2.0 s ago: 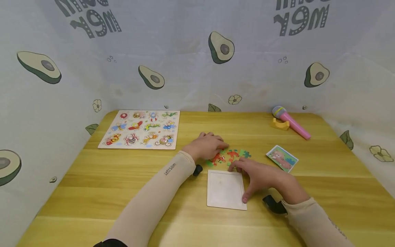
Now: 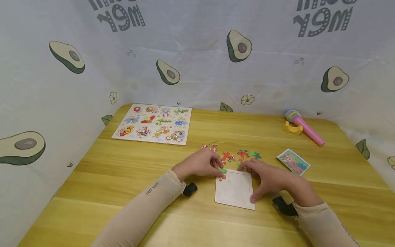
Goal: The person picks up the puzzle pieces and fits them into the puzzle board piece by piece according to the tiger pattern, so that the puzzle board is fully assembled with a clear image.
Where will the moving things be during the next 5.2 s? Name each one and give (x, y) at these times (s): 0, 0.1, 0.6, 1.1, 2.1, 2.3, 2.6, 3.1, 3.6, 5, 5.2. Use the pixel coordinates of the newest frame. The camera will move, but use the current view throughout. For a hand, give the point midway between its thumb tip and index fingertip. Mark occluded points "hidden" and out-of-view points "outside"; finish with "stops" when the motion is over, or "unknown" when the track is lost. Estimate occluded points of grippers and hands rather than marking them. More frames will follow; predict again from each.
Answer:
green and orange edge piece: hidden hidden hidden hidden hidden hidden hidden (242, 163) (242, 163) (243, 159) (244, 152)
right hand: (251, 186) (251, 186) (251, 185) (251, 185) (251, 185) (252, 185) (252, 185) (252, 163) (252, 165) (252, 158) (252, 154)

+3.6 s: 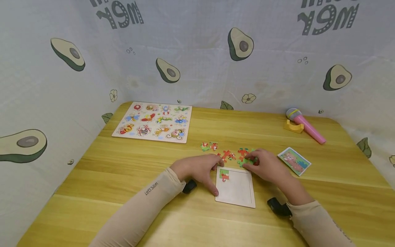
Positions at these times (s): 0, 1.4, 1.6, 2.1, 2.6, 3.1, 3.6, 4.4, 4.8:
square white puzzle board: (235, 187) (235, 185) (233, 182) (230, 176) stops
green corner piece with orange tiger ear: (225, 174) (225, 173) (223, 171) (220, 166) stops
green and orange edge piece: (243, 162) (243, 157) (244, 151) (241, 157) (234, 166) (230, 167) stops
left hand: (229, 181) (228, 179) (226, 177) (224, 172) stops
right hand: (252, 164) (252, 157) (253, 153) (250, 155) (245, 165) (241, 167) (237, 170) stops

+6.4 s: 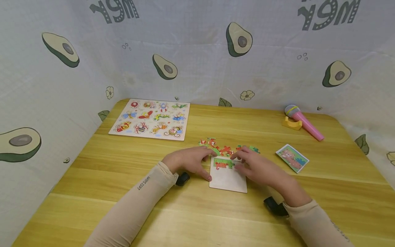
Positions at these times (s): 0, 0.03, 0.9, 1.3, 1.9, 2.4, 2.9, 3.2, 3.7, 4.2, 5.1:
green and teal corner piece: (254, 150) (254, 150) (254, 152) (256, 151) (254, 153) (244, 160) (238, 165) stops
left hand: (222, 169) (222, 169) (222, 169) (222, 169) (223, 169) (223, 170) (223, 169) (222, 169) (222, 170) (222, 170) (214, 154)
right hand: (242, 165) (243, 163) (260, 154) (262, 153) (263, 151) (253, 159) (247, 164) (247, 164) (244, 166) (244, 169) (242, 169)

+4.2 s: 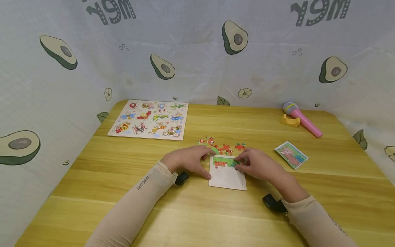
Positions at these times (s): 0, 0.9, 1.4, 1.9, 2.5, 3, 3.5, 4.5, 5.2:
tiger cheek edge piece: (210, 141) (210, 141) (210, 141) (210, 141) (210, 141) (210, 142) (209, 142) (216, 162) (219, 170)
left hand: (221, 168) (213, 153) (209, 147) (212, 147) (226, 149) (220, 140) (218, 139) (222, 165) (227, 172)

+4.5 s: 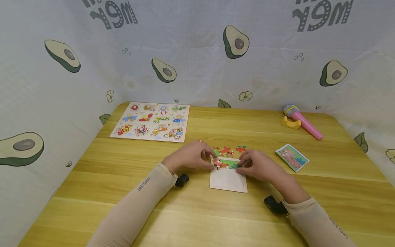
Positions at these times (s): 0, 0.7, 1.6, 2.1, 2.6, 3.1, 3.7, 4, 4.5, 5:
tiger cheek edge piece: (217, 163) (220, 171) stops
orange tiger face piece: (226, 151) (226, 151) (226, 151) (226, 151) (226, 151) (226, 151) (227, 151) (227, 150) (231, 147) (230, 158)
left hand: (223, 166) (228, 174) (228, 175) (227, 177) (227, 176) (223, 170) stops
right hand: (244, 172) (245, 171) (245, 171) (246, 173) (246, 170) (243, 159) (238, 157) (238, 155) (241, 148) (241, 155)

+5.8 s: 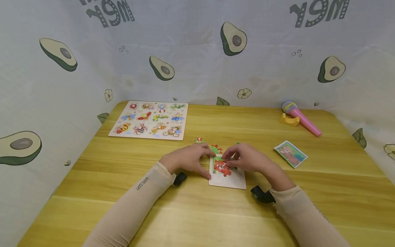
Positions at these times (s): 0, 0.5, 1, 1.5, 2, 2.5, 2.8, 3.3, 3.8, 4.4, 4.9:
right hand: (232, 164) (234, 170) (234, 171) (232, 171) (233, 172) (236, 169) (250, 161) (258, 159) (252, 151) (250, 146) (251, 147)

